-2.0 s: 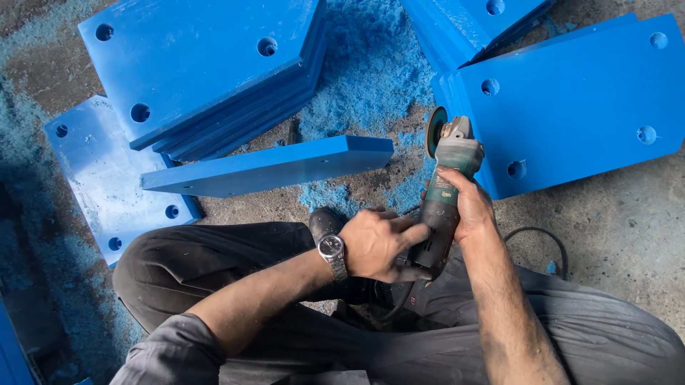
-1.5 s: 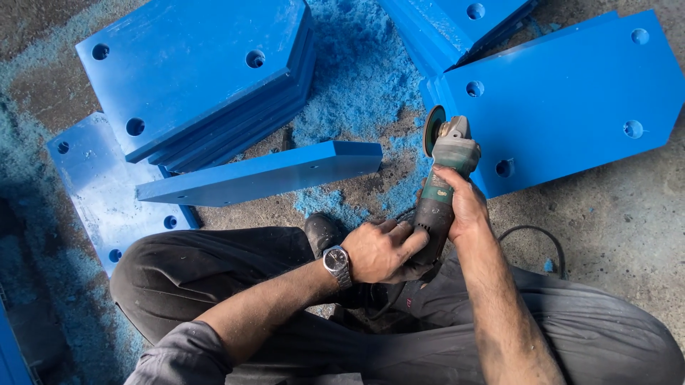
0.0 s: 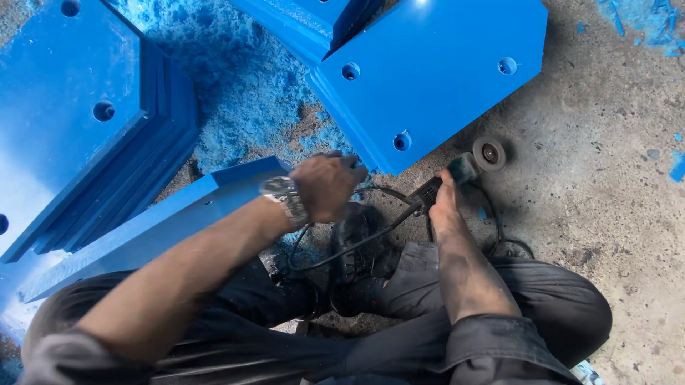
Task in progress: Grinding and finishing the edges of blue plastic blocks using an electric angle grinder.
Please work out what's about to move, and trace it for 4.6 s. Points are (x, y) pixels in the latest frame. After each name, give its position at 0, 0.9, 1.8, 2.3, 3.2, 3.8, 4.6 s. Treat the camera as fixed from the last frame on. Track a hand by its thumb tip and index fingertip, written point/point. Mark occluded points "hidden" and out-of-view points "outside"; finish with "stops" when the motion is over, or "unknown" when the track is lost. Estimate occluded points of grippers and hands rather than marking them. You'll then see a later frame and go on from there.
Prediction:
green and grey angle grinder: (454, 174) (451, 171) (434, 186) stops
blue plastic block with four holes: (161, 230) (161, 230) (170, 211) (202, 170) (421, 81) (458, 62) (461, 75)
left hand: (359, 209)/(357, 179) (245, 192)/(238, 165) (196, 213)/(171, 201) (229, 178)/(206, 164) (467, 119)/(466, 93) (415, 116)/(405, 88) (403, 58)/(370, 38)
right hand: (438, 170)/(437, 178) (423, 170)/(431, 182) (264, 207)/(275, 217) (282, 144)/(268, 138) (509, 101)/(483, 78) (483, 101)/(482, 107) (473, 138)/(500, 151)

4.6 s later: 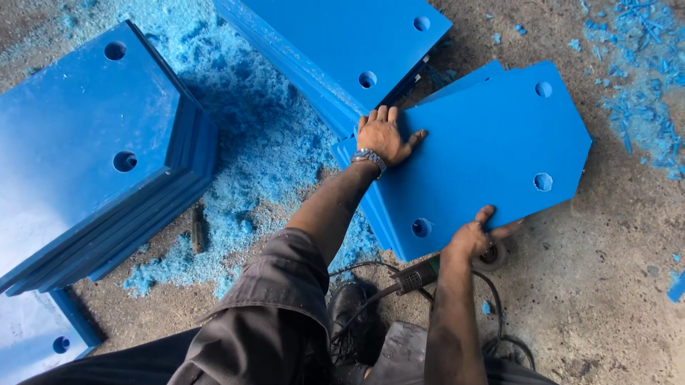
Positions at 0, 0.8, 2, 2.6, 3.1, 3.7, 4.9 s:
green and grey angle grinder: (437, 268) (437, 268) (437, 268) (437, 268) (437, 268) (437, 268) (554, 250)
blue plastic block with four holes: (482, 158) (478, 137) stops
blue plastic block with four holes: (342, 30) (347, 24) (277, 36) (235, 259) (222, 267) (165, 299) (178, 274)
left hand: (424, 133)/(393, 108) (379, 85)/(348, 98) (238, 66)/(241, 65) (185, 258)/(171, 221) (156, 302)/(145, 275) (249, 254)/(233, 221) (255, 229)/(241, 203)
right hand: (488, 213)/(515, 228) (456, 175)/(489, 163) (471, 171)/(505, 162) (470, 169)/(499, 161) (453, 170)/(483, 159) (554, 153)/(579, 160) (564, 217)/(557, 207)

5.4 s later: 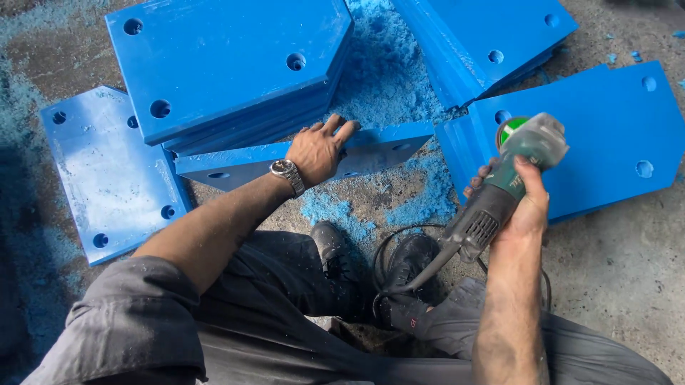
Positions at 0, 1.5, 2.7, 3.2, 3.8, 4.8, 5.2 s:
green and grey angle grinder: (507, 186) (401, 123) (381, 186) (356, 188) (351, 184) (424, 181) (425, 187)
left hand: (337, 149)/(349, 123) (362, 207)/(360, 146) (282, 169)/(267, 169) (277, 170)/(268, 164) (278, 169)/(269, 162) (280, 168)/(266, 160) (279, 166)/(261, 159)
right hand: (517, 159)/(497, 162) (390, 116)/(395, 114) (362, 193)/(379, 182) (338, 197)/(366, 180) (322, 194)/(353, 179) (404, 181)/(420, 173) (408, 189)/(422, 178)

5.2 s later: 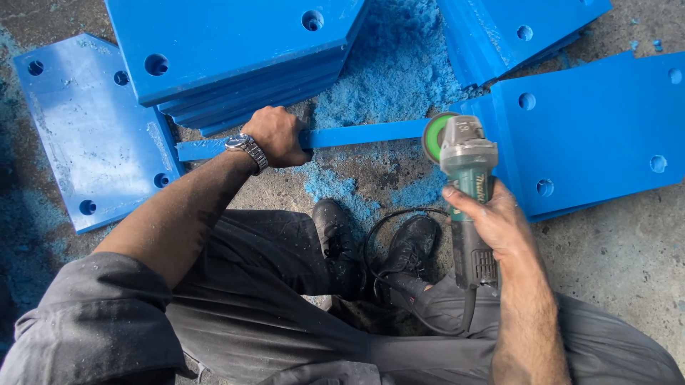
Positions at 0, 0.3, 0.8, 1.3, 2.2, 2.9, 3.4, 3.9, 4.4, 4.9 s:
green and grey angle grinder: (470, 195) (459, 195) (413, 191) (400, 192) (336, 189) (286, 190) (262, 193) (241, 192) (234, 198) (261, 194)
blue plastic block with four holes: (321, 138) (322, 135) (318, 144) (306, 145) (312, 149) (318, 150) (321, 151) (317, 155) (313, 159) (319, 153)
left hand: (305, 154)/(285, 144) (304, 152)/(288, 141) (227, 167)/(223, 138) (213, 172)/(184, 151) (214, 169)/(193, 148) (220, 172)/(197, 150) (223, 175)/(202, 154) (216, 177)/(198, 153) (218, 177)/(193, 150) (224, 176)/(205, 155)
right hand: (448, 193)/(459, 181) (437, 195)/(451, 180) (396, 190)/(404, 176) (377, 188)/(390, 178) (312, 194)/(335, 176) (261, 195)/(283, 181) (236, 200)/(267, 184) (211, 201)/(246, 179) (206, 208)/(239, 185) (233, 202)/(263, 184)

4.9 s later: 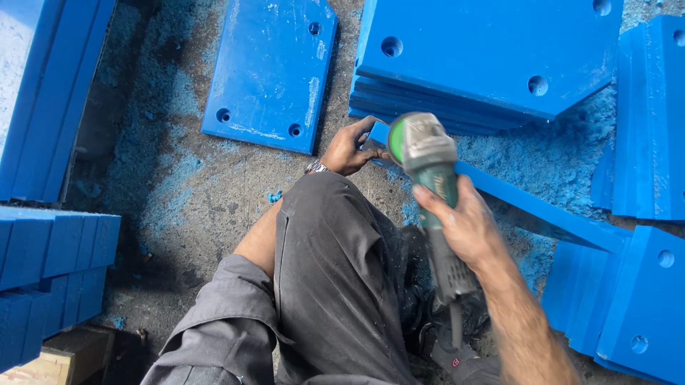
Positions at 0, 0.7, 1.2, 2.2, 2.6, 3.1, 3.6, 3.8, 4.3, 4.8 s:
green and grey angle grinder: (437, 199) (467, 221) (655, 351) outside outside outside outside outside outside outside
blue plastic block with four holes: (492, 192) (486, 185) (475, 183) (514, 188) (665, 222) (636, 229) (634, 249) (621, 246) (626, 247) (627, 243)
left hand: (388, 156)/(384, 129) (383, 146)/(379, 123) (386, 148)/(381, 130) (595, 230)/(612, 207) outside (597, 198)/(605, 164) (579, 226)/(588, 199) (582, 227)/(586, 199) (584, 233)/(587, 205) (583, 231)/(579, 199)
right hand: (417, 193)/(435, 189) (453, 213)/(462, 209) (677, 337)/(658, 332) outside outside outside outside outside outside outside

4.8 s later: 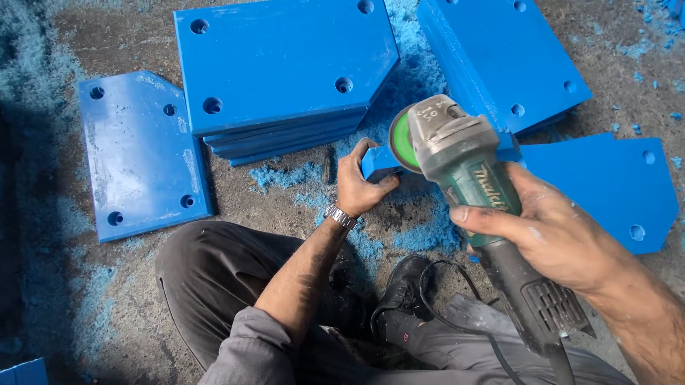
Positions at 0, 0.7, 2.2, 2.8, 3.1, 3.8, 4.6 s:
green and grey angle grinder: (487, 209) (485, 212) (565, 244) (587, 236) (595, 228) (501, 221) (530, 223)
right hand: (463, 211)/(472, 189) (458, 218)/(467, 181) (547, 242)/(542, 218) (575, 225)/(566, 208) (580, 220)/(570, 203) (480, 222)/(483, 198) (510, 226)/(511, 202)

